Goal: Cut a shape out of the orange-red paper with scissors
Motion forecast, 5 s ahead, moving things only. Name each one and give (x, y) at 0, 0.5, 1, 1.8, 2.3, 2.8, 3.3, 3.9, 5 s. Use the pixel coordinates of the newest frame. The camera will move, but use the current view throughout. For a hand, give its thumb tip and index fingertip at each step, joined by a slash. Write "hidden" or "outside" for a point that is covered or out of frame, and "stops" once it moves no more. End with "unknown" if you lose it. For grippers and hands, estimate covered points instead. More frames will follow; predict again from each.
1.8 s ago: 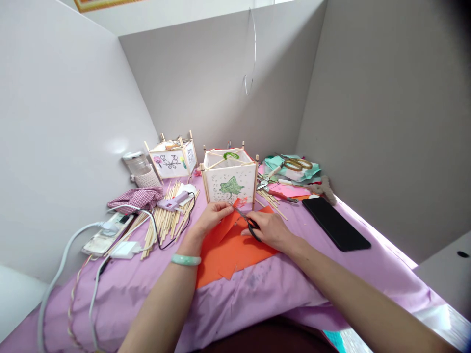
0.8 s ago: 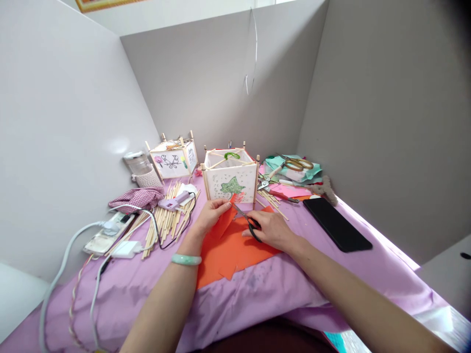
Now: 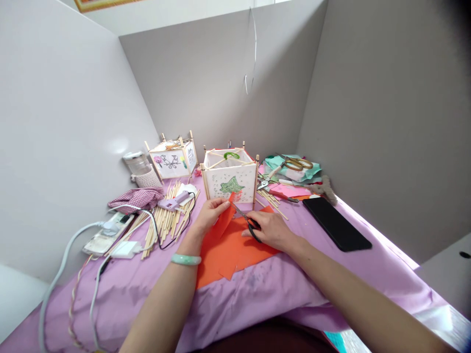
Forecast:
left hand: (232, 204)/(233, 206) (231, 204)/(233, 207) (233, 206)/(233, 209) (234, 208)/(234, 211) (234, 208)/(232, 213) (236, 210)/(234, 216) (236, 210)/(235, 215) (232, 205)/(233, 207) (235, 210)/(236, 212)

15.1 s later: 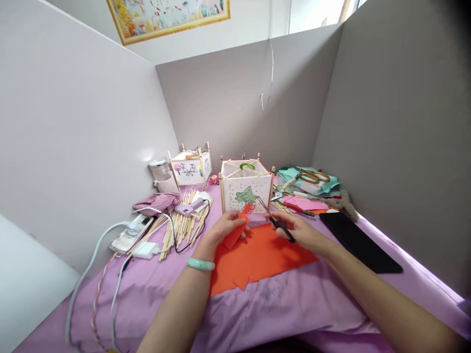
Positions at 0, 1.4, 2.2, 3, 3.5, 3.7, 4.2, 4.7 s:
black-handled scissors: (273, 220) (262, 230) stops
right hand: (275, 229)/(268, 218) (259, 244)/(256, 230) (255, 243)/(254, 230) stops

